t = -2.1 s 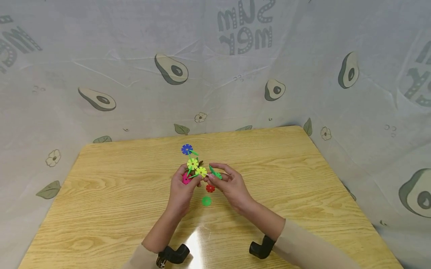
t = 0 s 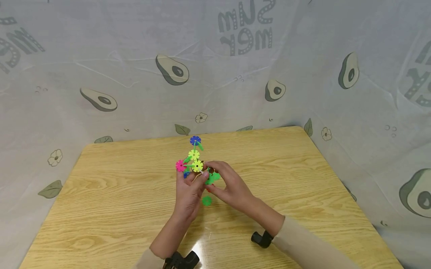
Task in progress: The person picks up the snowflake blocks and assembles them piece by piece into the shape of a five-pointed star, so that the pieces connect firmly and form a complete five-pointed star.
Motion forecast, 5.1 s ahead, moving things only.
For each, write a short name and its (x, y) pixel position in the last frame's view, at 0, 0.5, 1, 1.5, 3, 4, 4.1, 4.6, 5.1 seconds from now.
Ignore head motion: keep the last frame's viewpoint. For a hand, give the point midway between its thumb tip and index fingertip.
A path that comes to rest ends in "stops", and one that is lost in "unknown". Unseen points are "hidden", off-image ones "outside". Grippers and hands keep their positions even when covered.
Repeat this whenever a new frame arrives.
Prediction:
green snowflake block cluster: (210, 179) (203, 179) (202, 182) (201, 182) (203, 183) (202, 183) (202, 183) (201, 182) (206, 187)
red snowflake block: (210, 188) (210, 188) (210, 188) (212, 190) (216, 194) (216, 193) (217, 191) (216, 181) (219, 167)
right hand: (210, 176) (216, 172) (215, 189) (215, 191) (218, 195) (219, 190) (220, 189) (220, 182) (223, 167)

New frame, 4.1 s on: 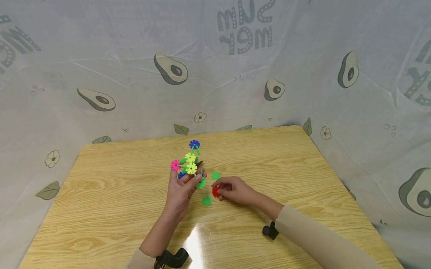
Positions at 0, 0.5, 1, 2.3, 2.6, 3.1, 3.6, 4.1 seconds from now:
multicolored snowflake block assembly: (190, 158) (190, 159) (199, 161) (202, 161) (201, 160) (192, 158) (176, 157) (171, 159)
green snowflake block cluster: (201, 183) (201, 183) (206, 187) (206, 188) (205, 188) (197, 184) (182, 183) (178, 184)
red snowflake block: (216, 191) (216, 181) (219, 167) (213, 171) (211, 171) (202, 167) (187, 165) (183, 167)
left hand: (197, 169) (197, 169) (204, 171) (205, 170) (203, 170) (195, 167) (177, 165) (173, 167)
right hand: (220, 189) (219, 182) (223, 167) (216, 172) (215, 171) (227, 165) (218, 175) (203, 168)

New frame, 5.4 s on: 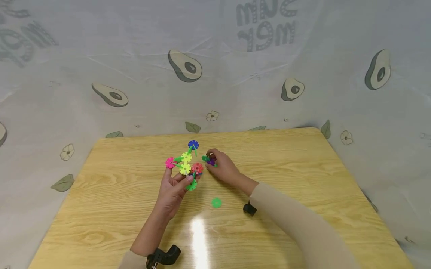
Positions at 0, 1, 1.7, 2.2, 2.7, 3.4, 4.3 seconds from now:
multicolored snowflake block assembly: (186, 158) (202, 159) (207, 160) (207, 163) (205, 163) stops
green snowflake block cluster: (192, 185) (205, 187) (207, 188) (203, 190) (203, 190) (203, 191) (199, 188)
red snowflake block: (197, 168) (212, 170) (215, 173) (212, 176) (211, 177) stops
purple, green and brown block cluster: (210, 160) (230, 170) (232, 173) (229, 177) (228, 176) (227, 178) (225, 180)
left hand: (188, 167) (204, 167) (208, 168) (208, 168) (208, 167) (207, 166) (203, 160)
right hand: (211, 159) (232, 170) (231, 173) (228, 177) (227, 175) (224, 175) (228, 181)

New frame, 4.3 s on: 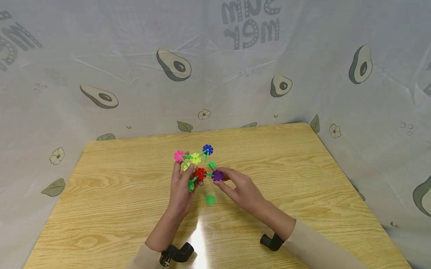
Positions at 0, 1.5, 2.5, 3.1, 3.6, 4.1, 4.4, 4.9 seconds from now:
multicolored snowflake block assembly: (195, 159) (203, 153) (202, 153) (201, 153) (191, 152) stops
green snowflake block cluster: (191, 185) (184, 172) (182, 171) (180, 169) (169, 169) stops
red snowflake block: (201, 174) (199, 166) (198, 167) (197, 166) (186, 166) stops
purple, green and brown block cluster: (216, 176) (215, 175) (214, 175) (213, 174) (202, 174) stops
left hand: (195, 158) (206, 166) (206, 165) (205, 164) (195, 163) stops
right hand: (220, 177) (218, 175) (215, 176) (213, 175) (225, 169) (217, 166) (216, 168) (218, 172)

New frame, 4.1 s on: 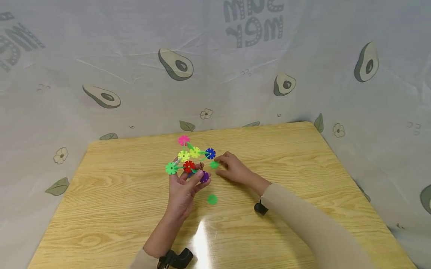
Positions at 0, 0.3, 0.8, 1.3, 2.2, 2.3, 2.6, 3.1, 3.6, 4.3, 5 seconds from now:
multicolored snowflake block assembly: (195, 152) (194, 152) (195, 152) (201, 154) (204, 158) (204, 158) (205, 158) (201, 157) (178, 151) stops
green snowflake block cluster: (172, 169) (171, 168) (171, 166) (177, 164) (185, 164) (185, 164) (185, 165) (180, 165) (154, 163) (150, 165) (153, 165)
red snowflake block: (189, 167) (188, 166) (188, 165) (194, 166) (201, 170) (201, 170) (201, 171) (197, 169) (170, 163) (166, 164) (170, 165)
purple, green and brown block cluster: (204, 176) (203, 176) (202, 175) (206, 178) (210, 185) (210, 185) (210, 186) (206, 183) (183, 172) (180, 173) (183, 175)
green snowflake block: (214, 164) (215, 166) (216, 171) (217, 163) (214, 168) (214, 169) (214, 170) (210, 167) (182, 157) (177, 157) (180, 159)
blue and green block cluster: (191, 174) (191, 174) (191, 174) (191, 174) (191, 174) (191, 174) (191, 174) (191, 174) (191, 174) (188, 168) (190, 165)
left hand: (197, 165) (195, 164) (197, 163) (201, 164) (209, 169) (209, 169) (209, 170) (204, 169) (178, 162) (172, 162) (177, 163)
right hand: (219, 166) (218, 167) (220, 172) (219, 165) (218, 170) (218, 170) (217, 171) (215, 169) (215, 170) (196, 175) (187, 164)

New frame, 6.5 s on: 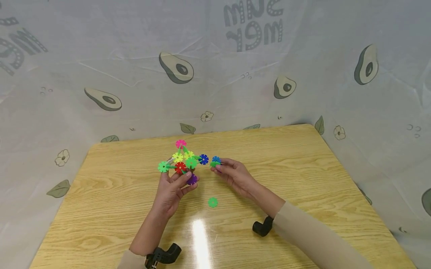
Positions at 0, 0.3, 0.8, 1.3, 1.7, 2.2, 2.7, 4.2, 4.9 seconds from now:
multicolored snowflake block assembly: (188, 156) (190, 157) (198, 156) (200, 155) (200, 155) (200, 157) stops
green snowflake block cluster: (164, 167) (166, 166) (173, 166) (175, 167) stops
red snowflake block: (181, 168) (182, 168) (190, 168) (193, 170) stops
purple, green and brown block cluster: (192, 179) (194, 179) (200, 181) (202, 185) stops
green snowflake block: (191, 163) (194, 163) (200, 164) (206, 168) (206, 169) (206, 172) stops
left hand: (187, 166) (189, 167) (195, 166) (198, 169) (197, 166) stops
right hand: (221, 163) (227, 156) (221, 159) (221, 161) (220, 163) (219, 166) (219, 168) stops

